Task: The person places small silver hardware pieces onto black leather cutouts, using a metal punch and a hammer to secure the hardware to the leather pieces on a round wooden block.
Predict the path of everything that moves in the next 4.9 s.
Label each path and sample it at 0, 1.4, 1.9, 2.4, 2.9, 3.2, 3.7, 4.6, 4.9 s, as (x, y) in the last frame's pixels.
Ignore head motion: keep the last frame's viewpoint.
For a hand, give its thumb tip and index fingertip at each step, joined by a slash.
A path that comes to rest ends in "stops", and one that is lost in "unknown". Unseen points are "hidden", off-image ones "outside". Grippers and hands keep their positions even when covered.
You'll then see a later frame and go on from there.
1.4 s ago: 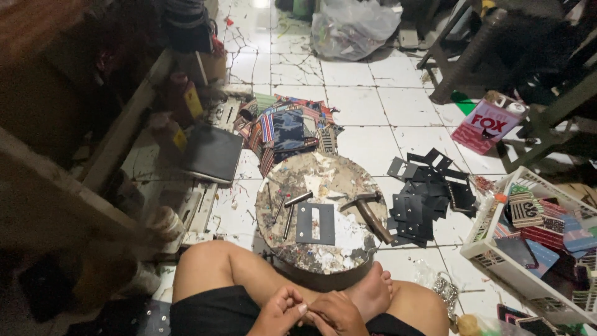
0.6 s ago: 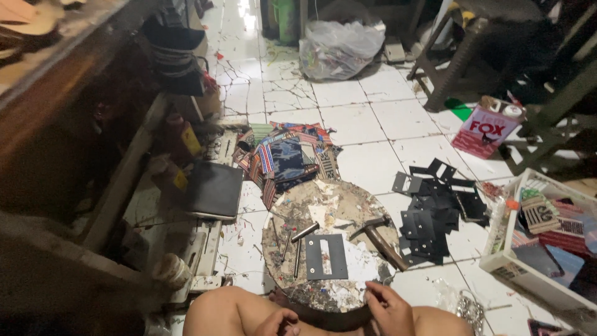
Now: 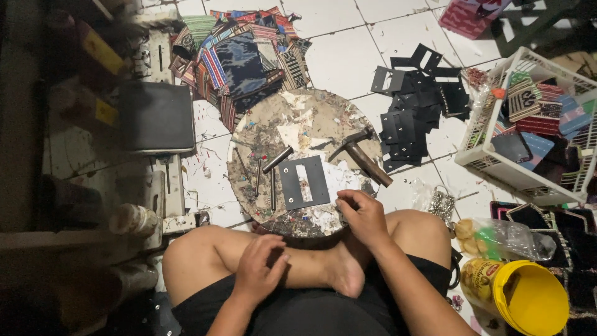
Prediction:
thick metal punch: (277, 160) (277, 160) (277, 160) (277, 160) (277, 160) (277, 160) (277, 160) (263, 148) (296, 179)
left hand: (287, 255)/(284, 246) (331, 229)/(323, 202) (331, 232)/(323, 204) (332, 233)/(322, 206) (332, 234)/(323, 206) (332, 234)/(322, 207) (263, 189)/(265, 177) (268, 154)/(263, 151) (305, 189)/(299, 170)
right hand: (339, 202)/(338, 195) (324, 199)/(321, 189) stops

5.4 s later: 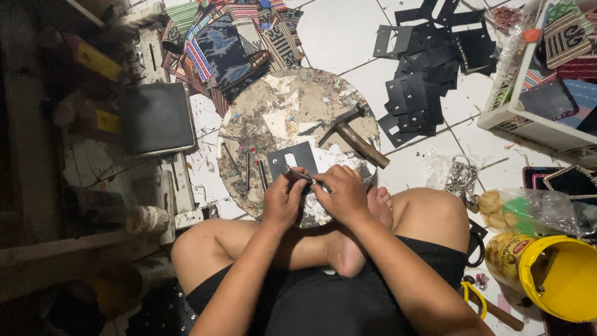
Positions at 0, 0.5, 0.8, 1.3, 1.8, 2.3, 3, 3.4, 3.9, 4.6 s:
wooden-handled hammer: (354, 137) (354, 137) (354, 137) (354, 137) (352, 132) (348, 178) (366, 193) (332, 187) (332, 188) (358, 157)
thick metal punch: (297, 175) (299, 176) (299, 175) (305, 179) (311, 179) (313, 180) (312, 177) (312, 178) (314, 177) (298, 174)
left hand: (303, 180)/(302, 169) (307, 181)/(305, 170) (308, 182)/(307, 171) (312, 184)/(313, 178) (312, 184)/(312, 178) (309, 186)/(308, 183) (309, 186)/(308, 183) (310, 189)/(309, 183) (310, 188)/(310, 181) (307, 181)/(308, 175)
right hand: (315, 185)/(315, 179) (315, 186)/(314, 179) (315, 186)/(315, 178) (318, 189)/(315, 179) (358, 150)/(370, 138) (351, 201)/(358, 203) (349, 216)/(359, 218) (332, 207)/(355, 214) (332, 210)/(355, 213) (358, 170)/(369, 180)

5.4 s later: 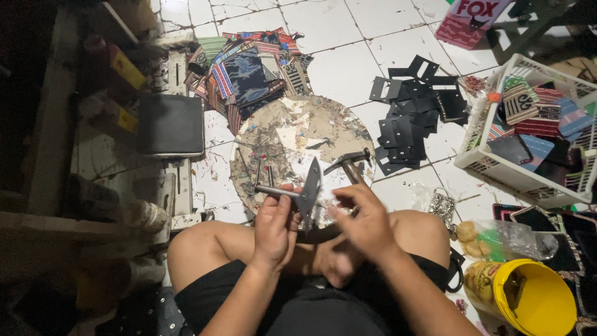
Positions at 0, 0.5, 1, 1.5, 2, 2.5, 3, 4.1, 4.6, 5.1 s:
black leather cutout with slot: (311, 193) (315, 213) (309, 231) (309, 236) (305, 236) (318, 204) stops
thick metal punch: (277, 191) (265, 202) (237, 204) (246, 205) (243, 207) (257, 188) (272, 157) (296, 164) stops
thin metal rod punch: (243, 160) (243, 160) (243, 160) (243, 160) (243, 160) (243, 160) (243, 160) (257, 171) (316, 185) (318, 189)
small silver snap: hidden (328, 203) (329, 213) (326, 211) (323, 210) (329, 186) stops
left hand: (284, 197)/(290, 186) (270, 204)/(276, 198) (242, 207)/(251, 207) (271, 211)/(260, 214) (269, 211)/(256, 212) (277, 189)/(268, 193) (271, 162)/(267, 165) (266, 170)/(263, 157) (324, 184)/(325, 180) (325, 188)/(325, 184)
right hand: (328, 208)/(334, 192) (333, 207)/(327, 206) (337, 215)/(334, 218) (334, 210)/(331, 214) (331, 210)/(327, 210) (346, 183)/(353, 171) (354, 187)/(357, 176) stops

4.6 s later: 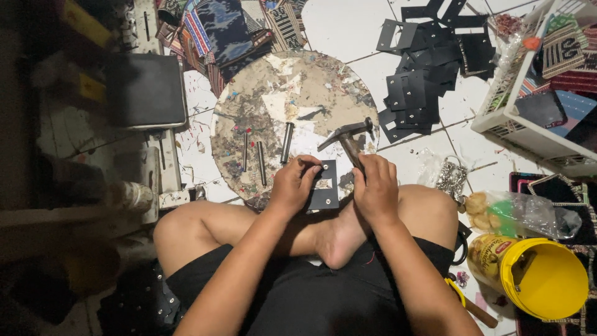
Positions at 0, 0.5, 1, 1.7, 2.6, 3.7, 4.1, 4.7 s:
black leather cutout with slot: (318, 186) (318, 186) (318, 186) (318, 186) (317, 184) (324, 174) stops
wooden-handled hammer: (351, 147) (352, 145) (352, 145) (347, 200) (358, 198) (375, 201) (375, 202) (352, 213)
thin metal rod punch: (309, 169) (311, 173) (316, 181) (324, 173) (302, 158) (313, 172) (315, 173) (323, 177)
left hand: (318, 167)/(319, 163) (319, 172)/(319, 167) (323, 178)/(324, 177) (319, 177)/(324, 175) (312, 160)/(311, 158) (320, 172)/(321, 165) stops
right hand: (354, 169)/(359, 158) (355, 169)/(359, 157) (355, 168)/(359, 157) (345, 215)/(359, 208) (358, 222)/(365, 214) (372, 222)/(380, 220) (371, 223)/(378, 215) (358, 227)/(367, 217)

